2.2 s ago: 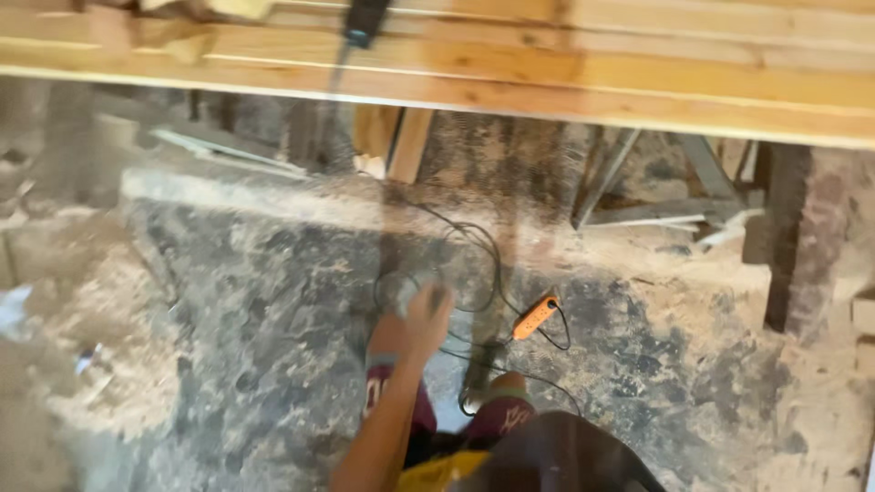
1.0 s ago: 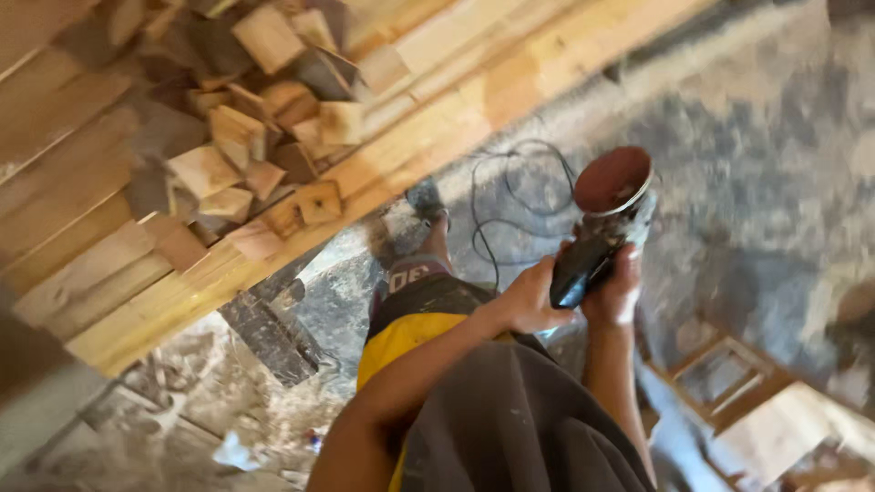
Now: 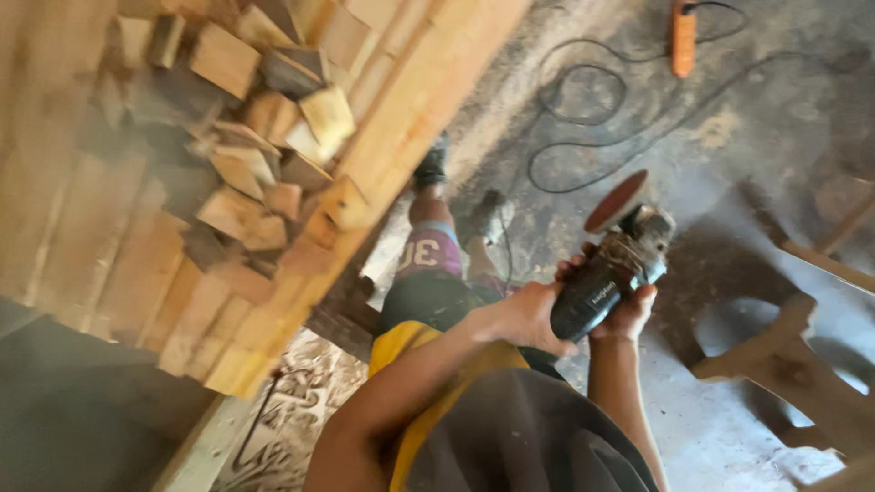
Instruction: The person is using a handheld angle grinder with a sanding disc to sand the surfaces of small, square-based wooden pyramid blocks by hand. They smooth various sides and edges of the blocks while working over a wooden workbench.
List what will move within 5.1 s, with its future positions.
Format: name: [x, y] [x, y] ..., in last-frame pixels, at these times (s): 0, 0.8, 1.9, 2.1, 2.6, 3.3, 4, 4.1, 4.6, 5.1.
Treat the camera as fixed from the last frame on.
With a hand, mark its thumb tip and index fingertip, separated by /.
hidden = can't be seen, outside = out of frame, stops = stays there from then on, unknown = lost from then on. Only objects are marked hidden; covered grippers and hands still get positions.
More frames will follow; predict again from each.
angle grinder with sanding disc: [611, 271] [594, 230] [594, 233] [591, 243] [607, 242] [610, 207] [615, 185] [626, 175] [608, 174] [611, 171]
small wooden pyramid block: hidden hidden [486, 59] [498, 36] [453, 19] [330, 57] [261, 48] [248, 14] outside outside
pile of wooden pyramid blocks: [246, 144] [246, 144] [246, 144] [246, 144] [246, 144] [202, 130] [207, 137] [186, 117] [234, 148] [209, 170]
left hand: [572, 344]/[568, 299] [383, 99]/[380, 58] [451, 103]/[455, 44] [463, 87]/[460, 20] [461, 60]/[414, 22] [378, 105]/[347, 42] [320, 80]/outside [291, 50]/outside [385, 222]/[383, 190] [273, 152]/[266, 130]
right hand: [659, 277]/[586, 233] [566, 240]/[579, 211] [560, 237]/[605, 208] [553, 246]/[594, 230] [575, 247]/[616, 230] [588, 217]/[619, 177] [600, 185]/[636, 139] [604, 178]/[639, 132] [596, 172]/[624, 120] [600, 187]/[616, 134]

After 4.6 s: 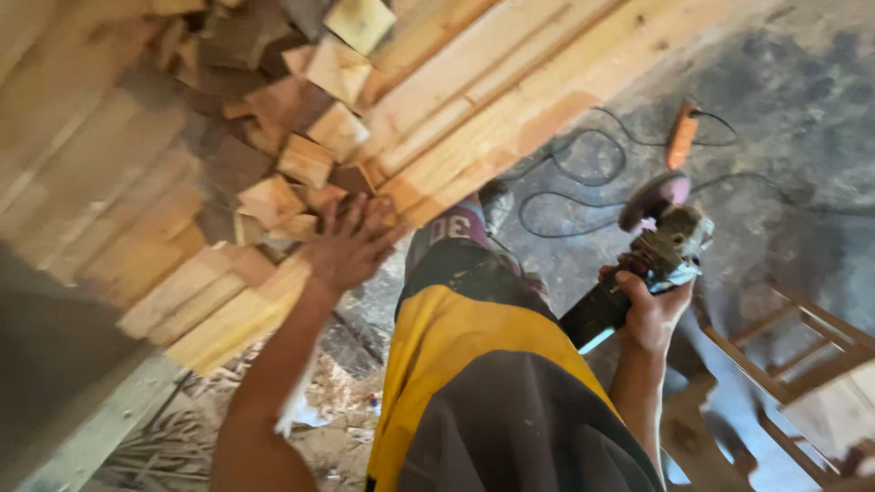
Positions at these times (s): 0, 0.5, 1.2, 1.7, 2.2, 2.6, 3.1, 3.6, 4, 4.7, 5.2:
angle grinder with sanding disc: [643, 273] [647, 269] [639, 263] [645, 278] [657, 275] [658, 272] [658, 278] [657, 284] [664, 294] [673, 297] [679, 318]
pile of wooden pyramid blocks: [280, 123] [243, 136] [269, 143] [249, 165] [240, 161] [254, 138] [256, 127] [252, 44] stops
long wooden plank: [540, 102] [540, 102] [540, 102] [540, 102] [540, 102] [540, 102] [540, 102] [540, 102] [508, 75] [600, 114] [638, 72]
left hand: [399, 241]/[409, 211] [317, 140]/[320, 117] [319, 207]/[297, 203] [400, 195]/[370, 175] [292, 200]/[225, 212] [291, 181]/[225, 201] [291, 172]/[222, 165] [435, 183]/[392, 115] [419, 165]/[387, 129] [515, 201]/[501, 108] [528, 167]/[515, 104]
right hand: [623, 265]/[656, 230] [619, 277]/[642, 237] [618, 269]/[648, 231] [621, 280]/[652, 242] [639, 277]/[667, 246] [640, 279]/[667, 244] [635, 279]/[661, 245] [635, 284]/[667, 257] [645, 290]/[685, 266] [659, 288]/[697, 270] [667, 307]/[710, 296]

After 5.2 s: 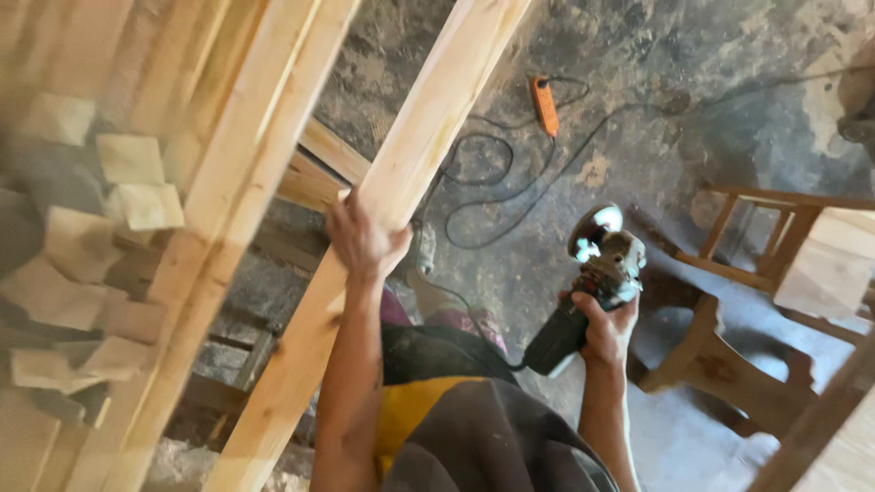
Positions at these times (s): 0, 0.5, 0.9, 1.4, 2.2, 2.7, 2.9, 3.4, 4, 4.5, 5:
angle grinder with sanding disc: [591, 294] [593, 281] [597, 276] [609, 283] [534, 291] [425, 335] [511, 334] [535, 289] [507, 253] [491, 240] [486, 237]
small wooden pyramid block: [131, 159] [131, 159] [131, 159] [131, 159] [208, 219] [309, 207] [346, 203] [432, 193] [435, 158] [427, 149] [421, 145]
long wooden plank: [424, 123] [399, 138] [389, 146] [356, 129] [410, 150] stops
left hand: [404, 229]/[356, 190] [341, 326]/[309, 323] [302, 319]/[308, 270] [300, 259]/[306, 218] [256, 283]/[221, 251] [385, 273]/[376, 228] [374, 278]/[361, 231] [400, 238]/[402, 188] [416, 233]/[421, 175] [419, 230]/[417, 177] [421, 227]/[416, 175]
right hand: [574, 290]/[605, 260] [576, 281]/[605, 255] [584, 283]/[607, 252] [592, 283]/[609, 251] [525, 300]/[534, 262] [425, 373]/[429, 305] [501, 343]/[522, 295] [516, 312]/[539, 264] [488, 282]/[539, 226] [473, 273]/[523, 212] [466, 270]/[518, 209]

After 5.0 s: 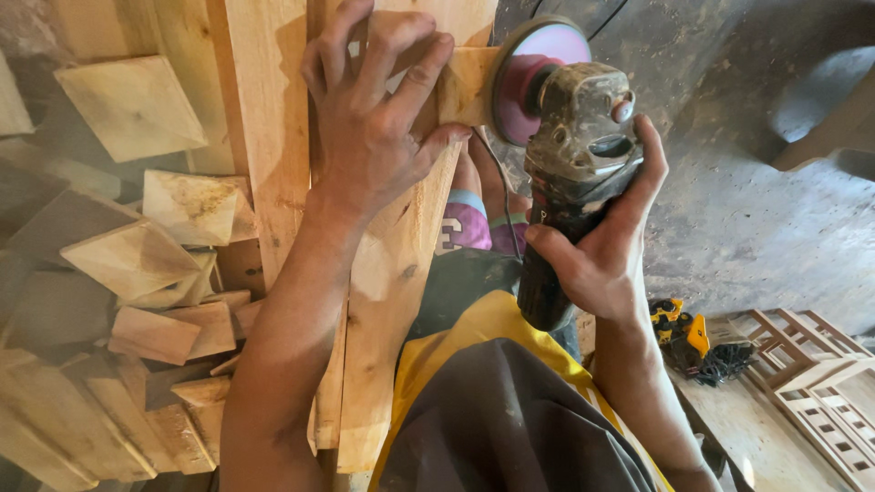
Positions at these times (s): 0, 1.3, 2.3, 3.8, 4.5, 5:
angle grinder with sanding disc: [574, 175] [577, 175] [579, 177] [608, 149] [577, 148] [592, 141]
small wooden pyramid block: [468, 86] [473, 88] [468, 60] [480, 69] [480, 58] [481, 53]
left hand: [461, 143]/[443, 53] [467, 135]/[443, 52] [466, 116]/[454, 21] [462, 121]/[461, 33] [469, 117]/[460, 30] [476, 110]/[465, 19]
right hand: [537, 226]/[643, 125] [547, 232]/[650, 129] [549, 208]/[658, 111] [568, 199]/[683, 98] [547, 202]/[663, 93] [559, 200]/[677, 95]

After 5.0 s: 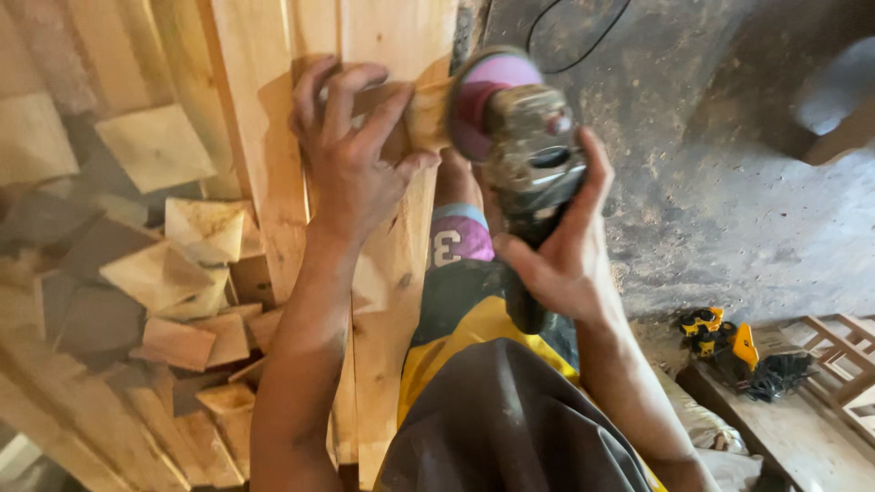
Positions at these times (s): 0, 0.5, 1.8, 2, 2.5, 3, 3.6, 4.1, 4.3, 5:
angle grinder with sanding disc: [530, 184] [565, 189] [539, 180] [550, 186] [544, 191] [559, 194] [527, 184] [546, 196] [536, 189] [553, 195]
small wooden pyramid block: [432, 118] [422, 114] [433, 108] [437, 108] [435, 107] [404, 105] [427, 115] [431, 110] [431, 109] [417, 116]
left hand: [435, 163]/[408, 95] [398, 137]/[408, 85] [426, 153]/[405, 90] [425, 152]/[404, 90] [424, 151]/[404, 87] [414, 152]/[360, 87] [412, 164]/[400, 96] [416, 158]/[400, 93] [416, 156]/[400, 93] [380, 143]/[385, 77]
right hand: [513, 237]/[594, 141] [538, 231]/[620, 142] [519, 224]/[594, 129] [526, 228]/[604, 126] [524, 234]/[599, 135] [532, 235]/[611, 140] [507, 234]/[587, 135] [521, 237]/[596, 139] [512, 238]/[592, 145] [528, 237]/[607, 147]

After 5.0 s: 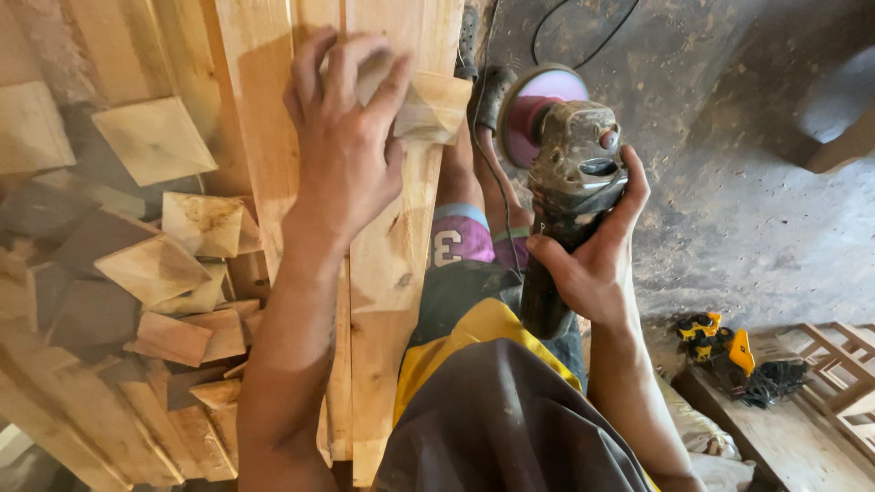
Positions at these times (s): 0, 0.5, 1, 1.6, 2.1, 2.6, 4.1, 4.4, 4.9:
angle grinder with sanding disc: [569, 197] [576, 192] [547, 188] [549, 188] [573, 193] [576, 201] [535, 201] [533, 204] [541, 197]
left hand: [394, 135]/[404, 66] [447, 142]/[395, 101] [428, 159]/[412, 89] [425, 162]/[415, 95] [439, 150]/[374, 101] [414, 156]/[407, 86] [435, 153]/[439, 77] [434, 149]/[442, 77] [424, 145]/[434, 81]
right hand: [540, 239]/[628, 150] [543, 233]/[635, 149] [523, 236]/[610, 144] [528, 233]/[608, 139] [539, 235]/[627, 151] [560, 243]/[615, 154] [555, 224]/[515, 183] [552, 224]/[513, 183] [564, 217]/[520, 174]

